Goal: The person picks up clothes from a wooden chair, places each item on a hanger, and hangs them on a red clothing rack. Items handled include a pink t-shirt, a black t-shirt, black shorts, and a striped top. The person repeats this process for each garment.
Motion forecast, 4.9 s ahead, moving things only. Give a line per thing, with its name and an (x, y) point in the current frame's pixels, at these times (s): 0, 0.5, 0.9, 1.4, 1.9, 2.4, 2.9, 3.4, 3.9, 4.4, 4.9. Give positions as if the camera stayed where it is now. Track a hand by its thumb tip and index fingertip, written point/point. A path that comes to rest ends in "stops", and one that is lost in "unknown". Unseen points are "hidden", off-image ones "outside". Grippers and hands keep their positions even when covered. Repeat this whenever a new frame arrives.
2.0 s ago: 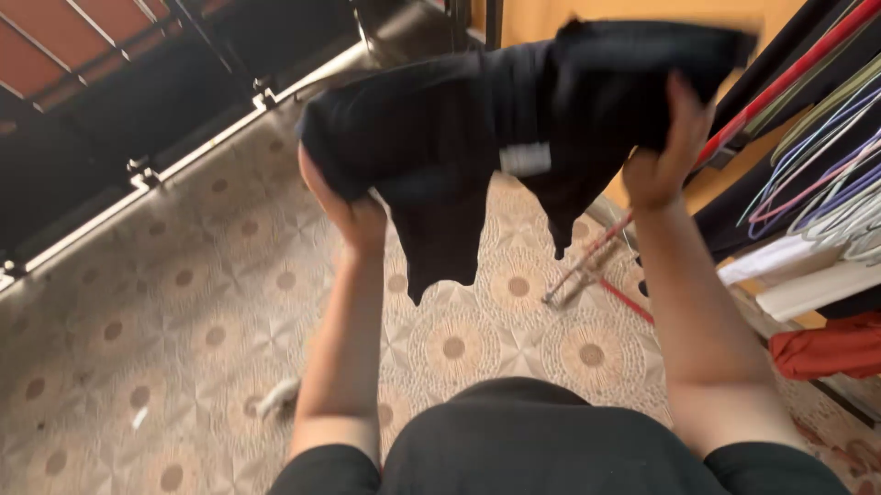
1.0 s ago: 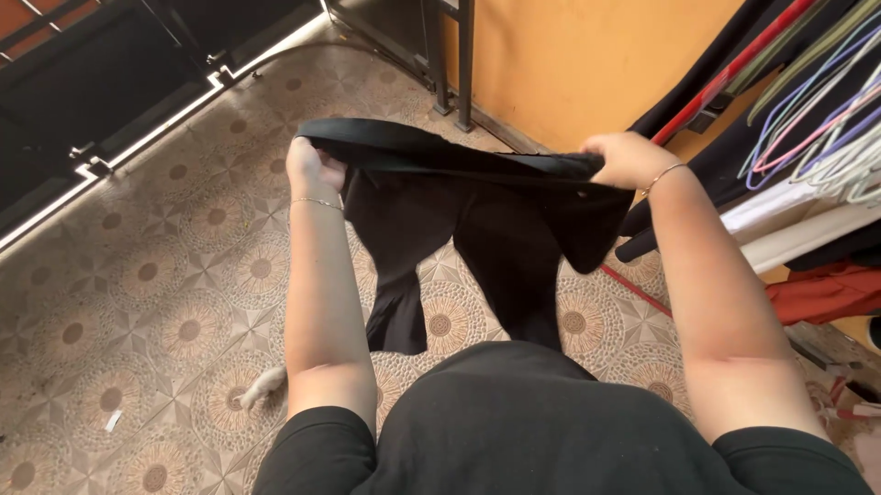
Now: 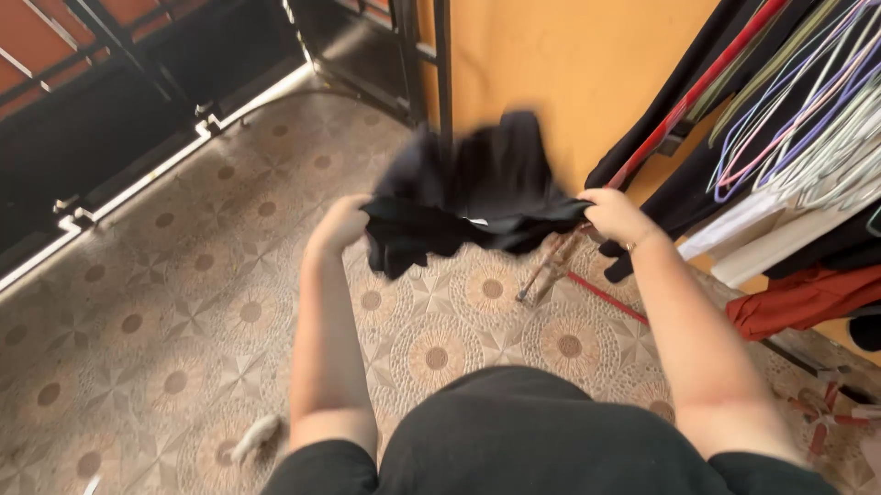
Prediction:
black trousers: (468, 199) (484, 285) (520, 332) (598, 339) (750, 344) (727, 346) (733, 361) (707, 348) (699, 383) (754, 395) (870, 445)
left hand: (362, 225)/(382, 205) (393, 215)/(411, 202) (422, 283)/(427, 278) (572, 309)/(587, 274) (729, 431)/(757, 382) (731, 400)/(732, 369) (728, 410)/(746, 386) (695, 397)/(714, 373) (667, 415)/(694, 385) (704, 421)/(734, 408) (873, 494)/(878, 460)
right hand: (589, 222)/(564, 211) (572, 267)/(559, 237) (638, 299)/(626, 279) (648, 382)/(670, 288) (751, 364)/(794, 321) (850, 173)/outside (856, 108)/(879, 131) outside outside outside outside

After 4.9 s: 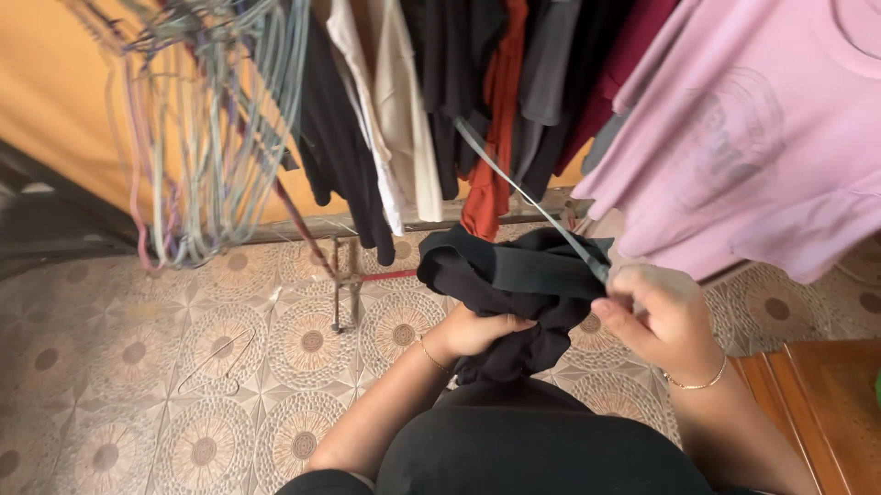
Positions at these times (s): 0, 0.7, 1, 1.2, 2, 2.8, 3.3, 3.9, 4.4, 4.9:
black trousers: (520, 292) (576, 277) (597, 177) (627, 148) (626, 256) (611, 249) (634, 278) (604, 261) (561, 233) (605, 221)
gray wire hanger: (557, 227) (573, 297) (582, 296) (586, 264) (711, 166) (642, 127) (596, 171) (682, 91) (657, 101) (635, 105)
left hand: (534, 327)/(534, 296) (587, 314)/(586, 284) (607, 265)/(591, 234) (659, 196)/(625, 163) (640, 186)/(650, 199) (588, 157)/(590, 162) (570, 179)/(569, 180) (558, 133)/(563, 132) (538, 135)/(548, 143) (535, 138)/(543, 149)
right hand: (593, 302)/(607, 300) (601, 321)/(581, 301) (609, 317)/(589, 300) (607, 290)/(596, 274) (723, 163)/(779, 141) (644, 209)/(667, 197) (644, 193)/(657, 189) (665, 236)/(667, 221) (658, 168)/(651, 169) (771, 119)/(774, 107)

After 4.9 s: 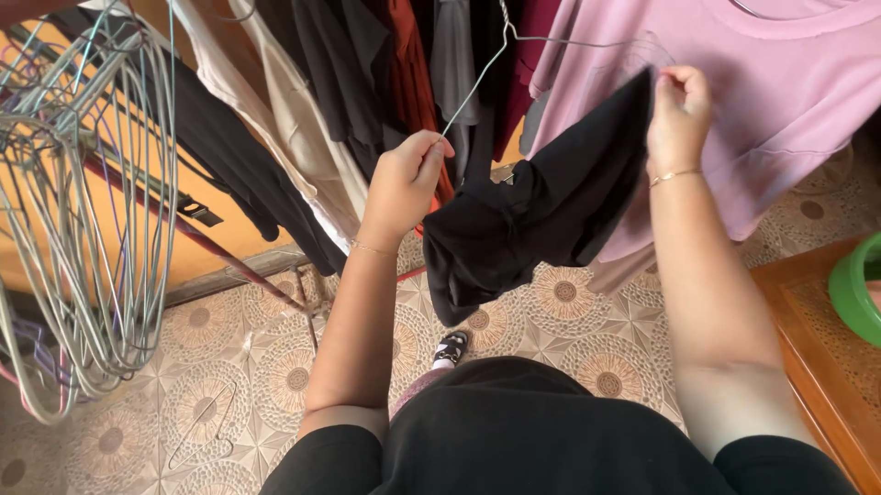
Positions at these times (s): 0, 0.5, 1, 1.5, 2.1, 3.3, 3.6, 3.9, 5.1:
black trousers: (530, 213) (537, 225) (525, 211) (474, 185) (557, 268) (653, 287) (643, 295) (637, 307) (599, 293)
gray wire hanger: (530, 96) (562, 72) (529, 79) (519, 103) (590, 190) (706, 203) (697, 198) (674, 210) (678, 224)
left hand: (437, 150)/(448, 159) (512, 180)/(522, 163) (472, 185)/(457, 137) (440, 167)/(432, 150) (484, 191)/(491, 172) (625, 245)/(650, 266) (671, 367)/(678, 361) (611, 299)/(630, 291) (501, 198)/(483, 219)
right hand: (662, 83)/(661, 71) (509, 107)/(506, 90) (476, 77)/(476, 74) (522, 101)/(496, 84) (644, 179)/(618, 139) (749, 199)/(720, 155) (734, 190)/(710, 146) (722, 207)/(691, 157) (750, 245)/(747, 196)

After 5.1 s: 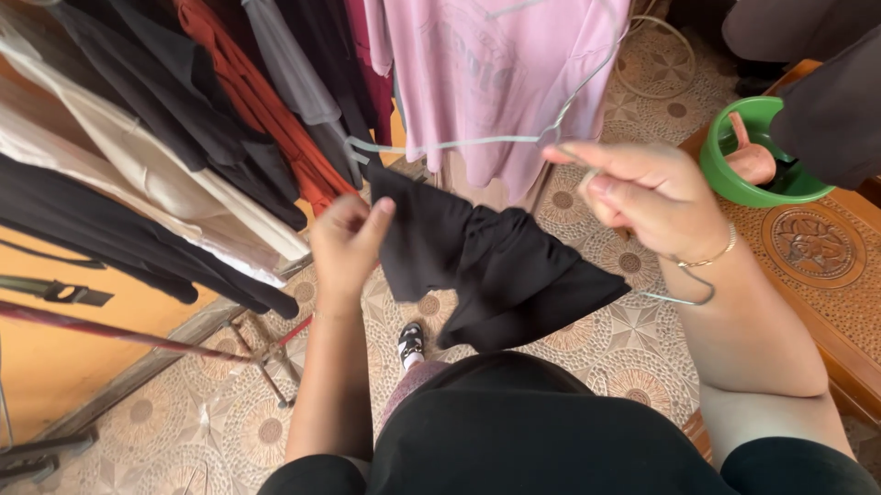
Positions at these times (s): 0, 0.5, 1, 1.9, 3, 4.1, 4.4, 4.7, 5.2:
black trousers: (496, 268) (515, 260) (499, 271) (470, 164) (459, 159) (432, 87) (432, 87) (432, 87) hidden
gray wire hanger: (530, 186) (530, 182) (508, 195) (508, 85) (473, 68) outside outside outside hidden
left hand: (388, 203)/(378, 229) (407, 184)/(411, 163) (460, 142)/(457, 139) outside (399, 8)/outside (457, 288)/(439, 227) (425, 313)/(400, 254) (351, 377)/(313, 327) outside
right hand: (597, 186)/(573, 144) (575, 183)/(534, 145) (542, 205)/(510, 160) (586, 176)/(573, 130) (557, 147)/(556, 104) (468, 276)/(452, 228) (425, 306)/(399, 257) (356, 366)/(303, 330) outside

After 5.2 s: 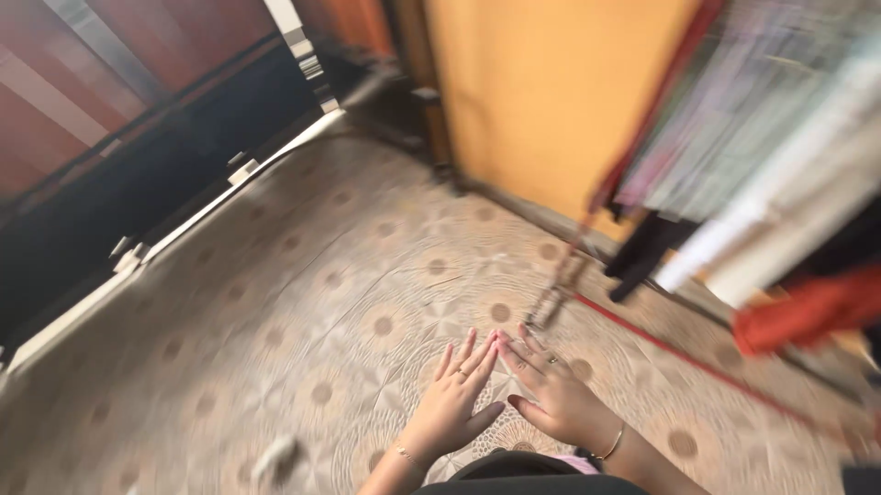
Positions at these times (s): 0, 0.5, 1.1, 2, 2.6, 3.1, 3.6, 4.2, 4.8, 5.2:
left hand: (502, 405)/(498, 342) (406, 438)/(357, 409) outside outside outside outside outside outside unknown
right hand: (512, 400)/(498, 345) (406, 429)/(361, 400) (435, 492)/outside outside outside outside outside outside unknown

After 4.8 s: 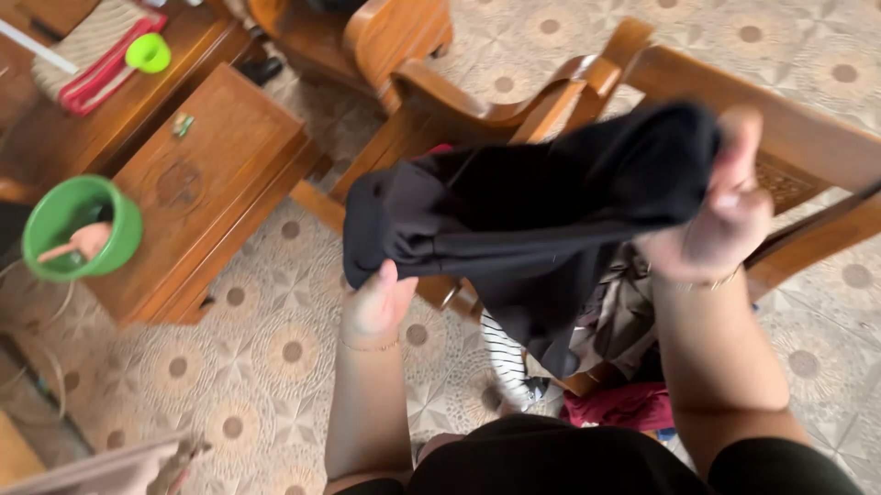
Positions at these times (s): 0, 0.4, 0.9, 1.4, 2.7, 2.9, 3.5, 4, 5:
black leggings: (530, 220) (273, 408) (241, 491) outside outside outside outside outside outside
left hand: (390, 268)/(395, 225) outside (287, 478)/(211, 430) outside outside outside outside outside outside

